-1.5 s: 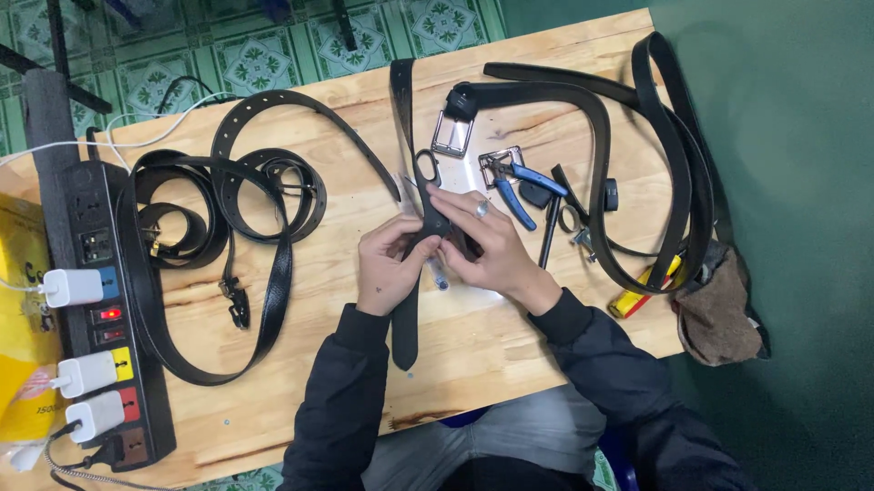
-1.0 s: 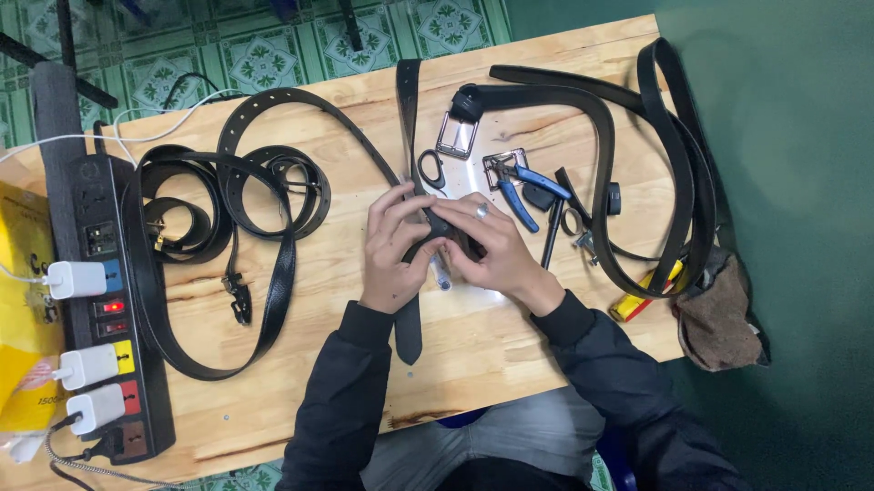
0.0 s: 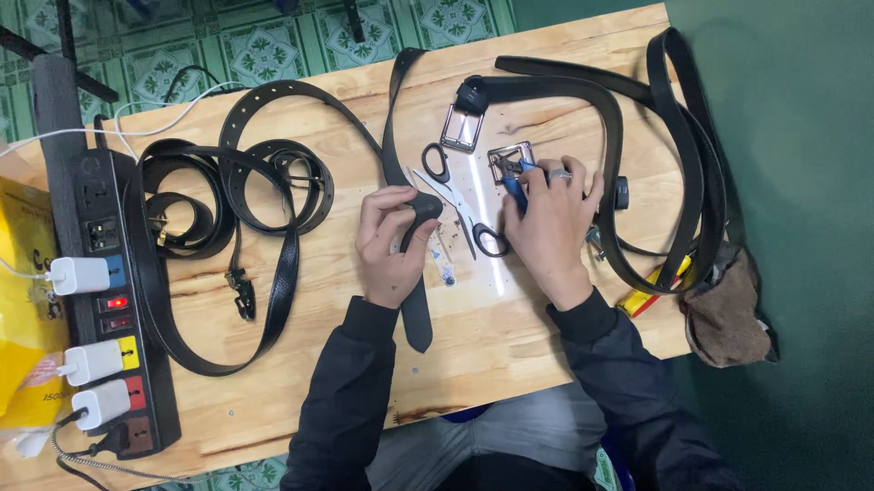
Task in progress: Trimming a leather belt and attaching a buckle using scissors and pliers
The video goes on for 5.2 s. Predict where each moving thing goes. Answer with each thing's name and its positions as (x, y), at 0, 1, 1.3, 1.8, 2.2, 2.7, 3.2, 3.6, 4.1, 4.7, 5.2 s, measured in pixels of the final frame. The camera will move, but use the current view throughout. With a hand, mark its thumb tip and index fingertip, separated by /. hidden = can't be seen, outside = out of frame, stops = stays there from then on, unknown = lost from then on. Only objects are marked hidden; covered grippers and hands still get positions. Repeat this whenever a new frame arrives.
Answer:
black leather belt with lettering: (423, 206) (417, 201) (416, 200) (421, 200) (416, 201) (423, 209) (435, 222) stops
blue-handled cutting pliers: (513, 179) (498, 221) (497, 218) (500, 218) (501, 211) (450, 284) (451, 274) (456, 270) (464, 267) (456, 271) (453, 269)
left hand: (433, 213)/(422, 220) (427, 210)/(418, 215) (427, 207)/(418, 213) (431, 207)/(422, 209) (428, 208)/(413, 211) (437, 216)/(424, 219) (442, 230)/(435, 235) stops
right hand: (510, 201)/(523, 185) (495, 253)/(526, 244) (500, 252)/(524, 239) (509, 261)/(530, 231) (506, 262)/(509, 202) (439, 299)/(426, 309) (448, 276)/(424, 286) (452, 270)/(431, 282) (454, 260)/(446, 278) (442, 279)/(438, 297) (443, 273)/(439, 291)

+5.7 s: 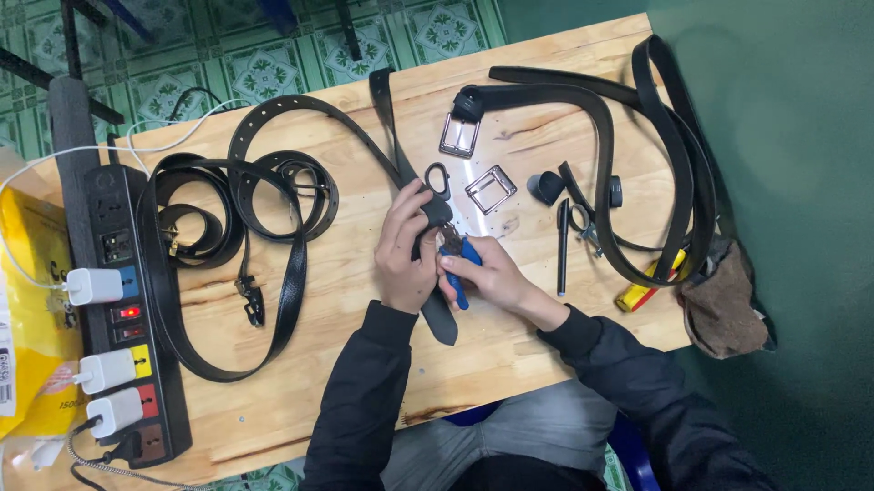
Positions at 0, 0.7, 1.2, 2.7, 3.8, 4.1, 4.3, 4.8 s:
left hand: (436, 218)/(435, 221) (434, 215)/(426, 201) (446, 230)/(443, 230) (445, 230)/(445, 230) (432, 223)/(437, 216) (435, 223)/(440, 210) stops
right hand: (436, 259)/(444, 290) (440, 272)/(438, 287) (450, 267)/(439, 283) (447, 264)/(446, 283) (453, 253)/(442, 266) (457, 250)/(441, 264) stops

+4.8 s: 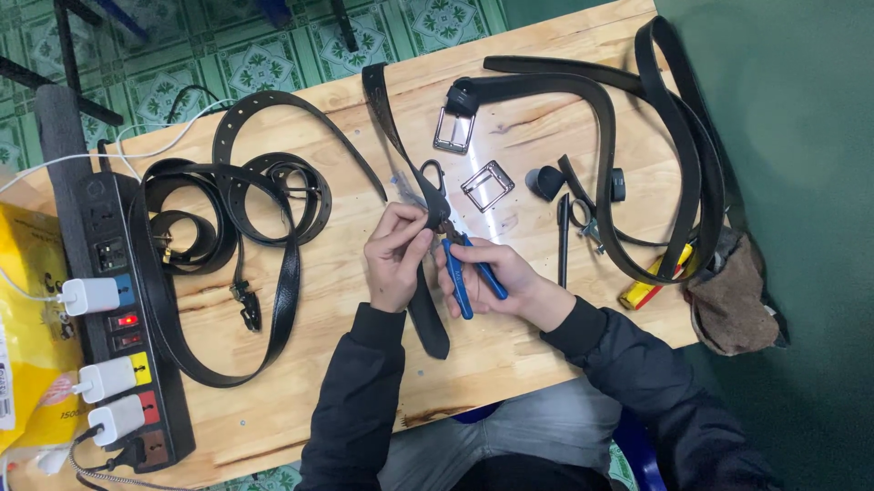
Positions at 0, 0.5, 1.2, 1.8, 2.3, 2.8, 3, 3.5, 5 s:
black leather belt with lettering: (437, 210) (437, 210) (440, 213) (430, 213) (436, 217) (438, 219) (438, 220) (428, 232) (422, 261)
blue-handled cutting pliers: (462, 256) (465, 254) (463, 255) (466, 251) (458, 262) (459, 264) (460, 262) (466, 263) (464, 283)
left hand: (427, 228)/(428, 208) (427, 227)/(429, 209) (431, 229)/(434, 212) (413, 225)/(425, 211) (422, 228)/(433, 219) (424, 231)/(436, 224) (419, 230)/(433, 225) (422, 237)/(434, 233) (415, 259)/(427, 268)
right hand: (454, 248)/(438, 266) (458, 248)/(445, 266) (451, 248)/(445, 267) (453, 249)/(447, 264) (442, 262)/(438, 281) (445, 261)/(443, 281) (446, 260)/(448, 279) (449, 273)/(453, 288) (444, 295)/(451, 311)

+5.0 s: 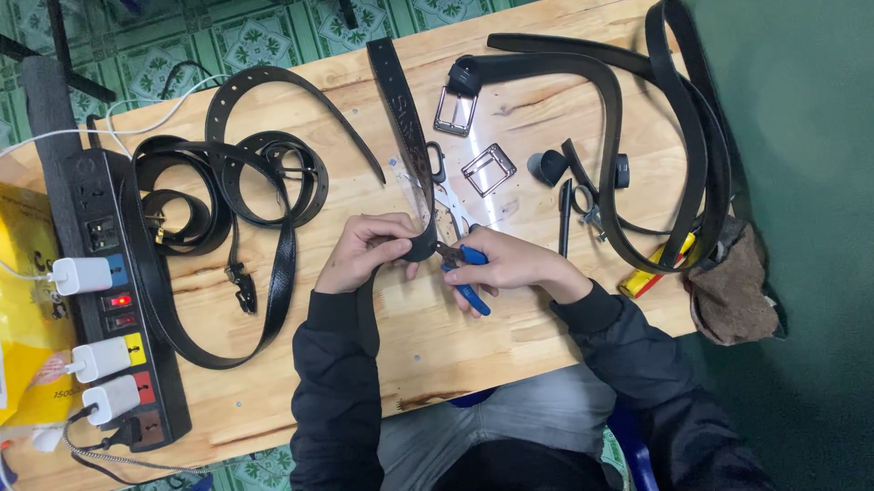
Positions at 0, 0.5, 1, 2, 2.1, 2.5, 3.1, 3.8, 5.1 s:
left hand: (415, 242)/(426, 252) (413, 253)/(423, 267) stops
right hand: (443, 279)/(451, 295) (449, 291)/(461, 305) (454, 290)/(476, 304) (444, 290)/(464, 305) (444, 290)/(464, 302) (448, 292)/(462, 305) (449, 297)/(460, 309) (445, 295)/(456, 307) (439, 294)/(457, 306)

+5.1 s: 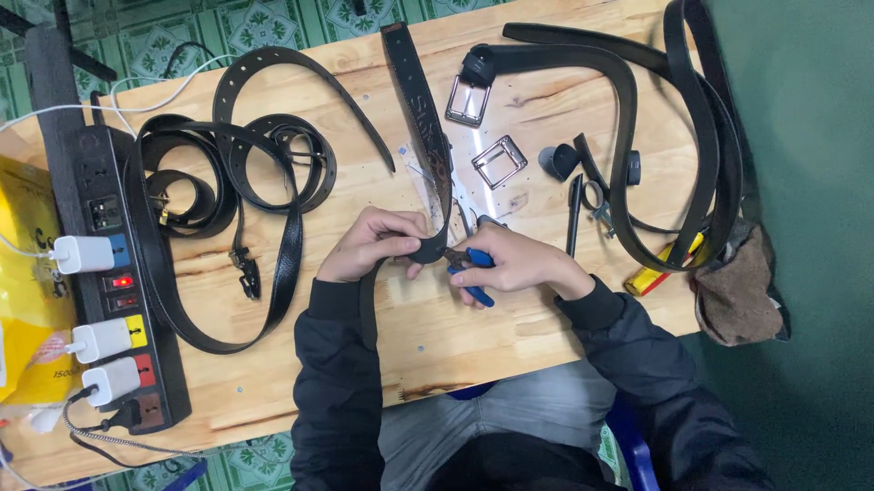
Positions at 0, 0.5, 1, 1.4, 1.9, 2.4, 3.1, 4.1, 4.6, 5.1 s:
black leather belt with lettering: (430, 248) (431, 248) (429, 247) (430, 247) (431, 247) (431, 246) (427, 227) (411, 199) (411, 198) (405, 194)
blue-handled cutting pliers: (468, 267) (468, 269) (466, 269) (466, 269) (466, 270) (464, 269) (479, 243) (485, 222) (504, 210) (568, 151)
left hand: (421, 243)/(430, 254) (421, 242)/(428, 254) (419, 241)/(428, 256) (420, 242)/(431, 255) (421, 242)/(431, 253) (420, 241)/(430, 256) (410, 229)/(431, 221) (449, 204)/(411, 189) (447, 200)/(410, 198) (437, 194)/(404, 196)
right hand: (449, 283)/(467, 297) (449, 283)/(467, 300) (447, 287)/(460, 302) (447, 284)/(458, 301) (446, 284)/(455, 302) (444, 284)/(455, 304) (457, 261)/(459, 271) (455, 226)/(450, 237) (477, 209)/(474, 225) (587, 155)/(552, 141)

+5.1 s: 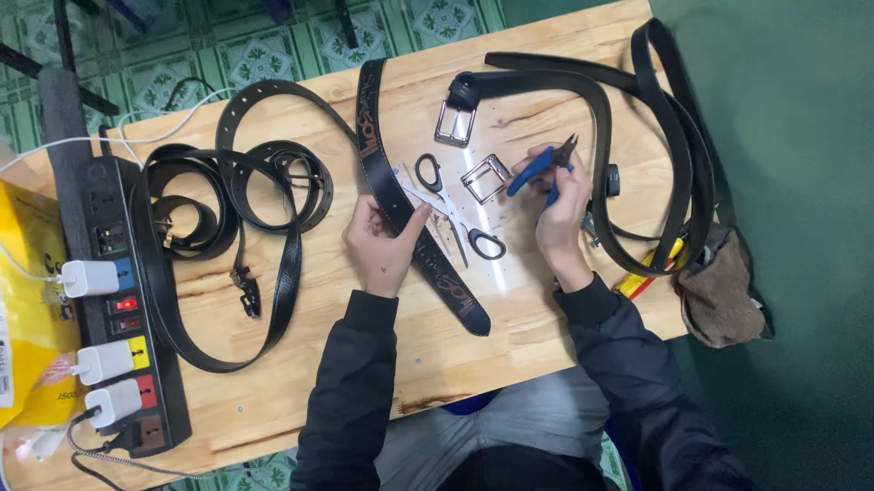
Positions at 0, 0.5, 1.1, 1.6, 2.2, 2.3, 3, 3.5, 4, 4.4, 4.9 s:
black leather belt with lettering: (397, 209) (420, 213) (411, 211) (397, 196) (394, 202) stops
blue-handled cutting pliers: (549, 165) (531, 155) (525, 161) (522, 172) (531, 165) stops
black-handled scissors: (449, 210) (449, 210) (449, 210) (449, 210) (445, 209) (449, 205) (434, 199) stops
left hand: (427, 208)/(396, 211) (453, 224)/(422, 222) (418, 209)/(411, 194) (407, 206)/(402, 185) (400, 213)/(400, 200) (399, 213)/(398, 198) (395, 205)/(396, 188) (396, 204)/(396, 188) (366, 194)/(395, 186) (364, 191)/(392, 187) (370, 195)/(397, 186)
right hand: (563, 166)/(531, 155) (516, 167)/(541, 126) (516, 174)/(533, 166) (501, 171)/(510, 176) (453, 236)/(469, 220) (458, 233)/(471, 217) (458, 221)/(450, 213) stops

